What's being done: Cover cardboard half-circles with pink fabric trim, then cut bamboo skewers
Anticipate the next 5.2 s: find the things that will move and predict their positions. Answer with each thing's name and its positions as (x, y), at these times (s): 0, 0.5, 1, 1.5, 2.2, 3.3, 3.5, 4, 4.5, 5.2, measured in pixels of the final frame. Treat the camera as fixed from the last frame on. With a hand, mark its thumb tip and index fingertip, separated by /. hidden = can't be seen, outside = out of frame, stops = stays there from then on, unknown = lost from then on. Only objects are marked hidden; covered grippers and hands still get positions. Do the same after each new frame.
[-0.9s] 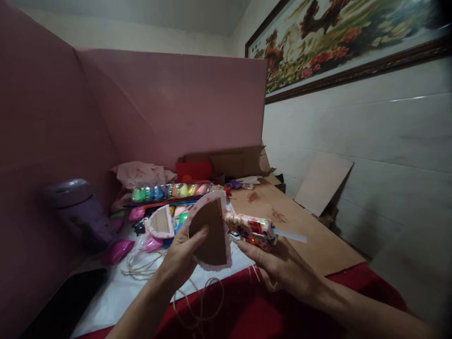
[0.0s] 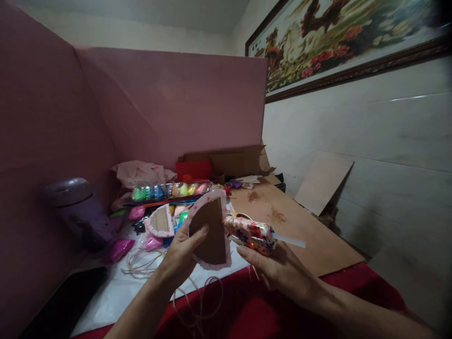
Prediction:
floral hot glue gun: (255, 235) (252, 245) (255, 234) (253, 243) (251, 235) (254, 251) (252, 251) (255, 265) (258, 270) (251, 248)
left hand: (208, 225)/(204, 204) (207, 224)/(202, 201) (207, 224)/(202, 202) (205, 222)/(198, 201) (207, 222)/(200, 201) (202, 218)/(197, 199) (202, 219)/(197, 200) (200, 218)/(197, 201) (200, 217)/(197, 203) (204, 220)/(200, 201)
right hand: (242, 246)/(230, 243) (239, 257)/(227, 231) (242, 245)/(230, 245) (245, 263)/(230, 253) (238, 249)/(230, 245) (243, 267)/(229, 244) (242, 268)/(227, 247) (243, 282)/(229, 252) (247, 286)/(234, 277) (240, 265)/(226, 244)

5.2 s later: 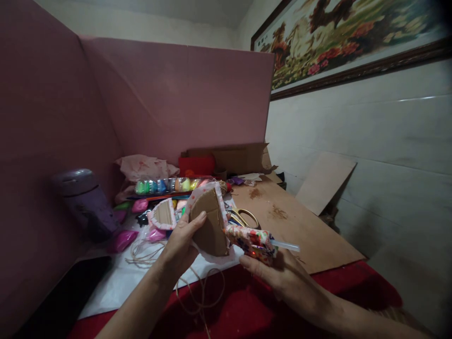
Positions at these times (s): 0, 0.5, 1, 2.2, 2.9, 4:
large cardboard half-circle with pink dotted fabric: (208, 223) (208, 222) (211, 227) (216, 234) stops
floral hot glue gun: (254, 241) (257, 253) (256, 238) (261, 216) (260, 222) (276, 203)
left hand: (208, 213)/(203, 195) (207, 211)/(203, 194) (211, 215)/(205, 196) (218, 222)/(214, 200) stops
right hand: (243, 257)/(229, 236) (246, 271)/(234, 264) (246, 253)/(233, 241) (248, 229)/(247, 240) (249, 235)/(245, 251) (263, 212)/(267, 230)

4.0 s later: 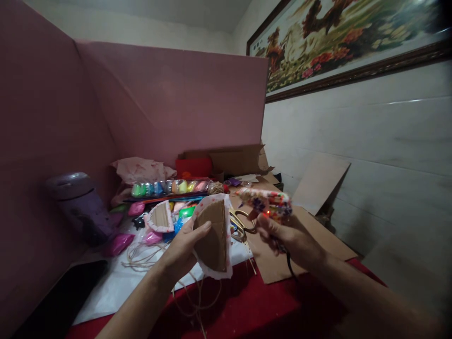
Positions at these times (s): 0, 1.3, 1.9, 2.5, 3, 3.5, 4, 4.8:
large cardboard half-circle with pink dotted fabric: (213, 236) (197, 220) (199, 222) (198, 221) (198, 220) (192, 216) (207, 226) (209, 228)
floral hot glue gun: (270, 204) (272, 217) stops
left hand: (212, 223)/(210, 203) (191, 211)/(188, 191) (194, 212)/(191, 192) (197, 211)/(190, 190) (197, 211)/(197, 196) (191, 207)/(189, 193) (204, 216)/(198, 196) (210, 219)/(203, 200)
right hand: (258, 213)/(262, 231) (208, 224)/(207, 242) (210, 229)/(202, 238) (217, 227)/(211, 250) (215, 228)/(215, 243) (214, 229)/(219, 251) (221, 214)/(212, 231) (223, 219)/(219, 236)

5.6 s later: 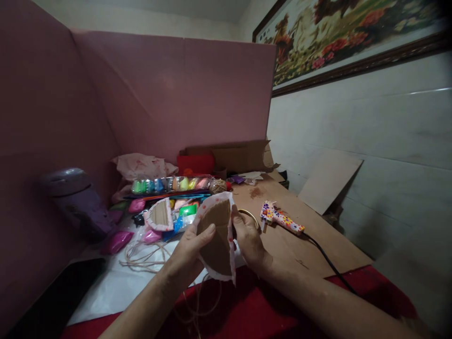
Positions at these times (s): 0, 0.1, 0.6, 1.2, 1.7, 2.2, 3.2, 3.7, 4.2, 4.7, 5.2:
large cardboard half-circle with pink dotted fabric: (215, 236) (216, 236) (218, 236) (222, 242) (224, 244) (222, 244) (205, 228) (204, 229) (201, 225) (196, 224) (191, 221)
left hand: (217, 225)/(216, 205) (219, 226)/(218, 207) (221, 227)/(218, 206) (223, 232)/(219, 209) (224, 231)/(221, 210) (221, 227)/(215, 205) (205, 215)/(208, 202) (204, 215)/(205, 199) (202, 214)/(203, 198) (197, 211)/(199, 198) (191, 209)/(194, 195)
right hand: (231, 206)/(231, 230) (232, 208)/(232, 232) (230, 211)/(225, 225) (235, 201)/(235, 222) (240, 203)/(236, 228) (234, 208)/(234, 232) (225, 216)/(226, 242) (225, 218)/(228, 246) (218, 226)/(225, 249) (212, 233)/(224, 253) (211, 235)/(215, 257)

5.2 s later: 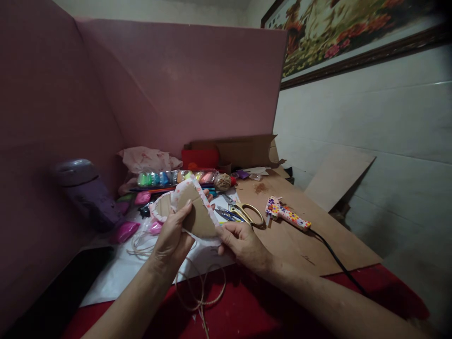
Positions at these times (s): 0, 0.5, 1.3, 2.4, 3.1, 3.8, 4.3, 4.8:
large cardboard half-circle with pink dotted fabric: (196, 213) (181, 204) (194, 193) (189, 216) stops
left hand: (196, 201)/(198, 188) (183, 195)/(182, 182) (194, 207)/(198, 194) (233, 230)/(233, 245) (227, 226)/(231, 229) (213, 216)/(213, 234) (224, 225)/(228, 232) (230, 239)/(231, 250)
right hand: (215, 227)/(220, 249) (233, 206)/(215, 237) (248, 195)/(232, 219) (232, 212)/(213, 226) (229, 212)/(219, 230) (226, 215)/(211, 244) (225, 217)/(224, 235) (225, 218)/(226, 232)

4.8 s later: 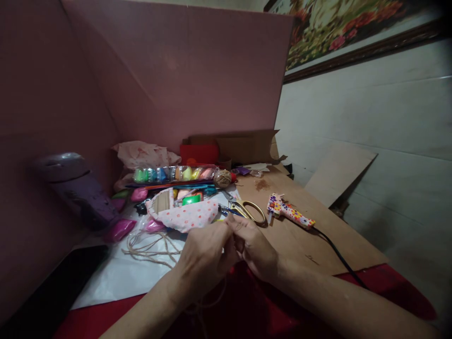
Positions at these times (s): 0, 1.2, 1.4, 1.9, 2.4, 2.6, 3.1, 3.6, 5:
left hand: (231, 239)/(233, 251) (211, 214)/(214, 225) (219, 217)/(218, 228) (212, 220)/(219, 222) (223, 231)/(231, 222) (220, 226)/(227, 228) (227, 224)/(226, 235) (231, 227)/(233, 234) (223, 227)/(222, 240)
right hand: (225, 216)/(226, 231) (228, 214)/(221, 225) (232, 217)/(237, 229) (231, 213)/(234, 227) (232, 209)/(234, 212) (234, 207)/(233, 218) (225, 216)/(233, 240) (228, 211)/(226, 227) (225, 216)/(218, 230)

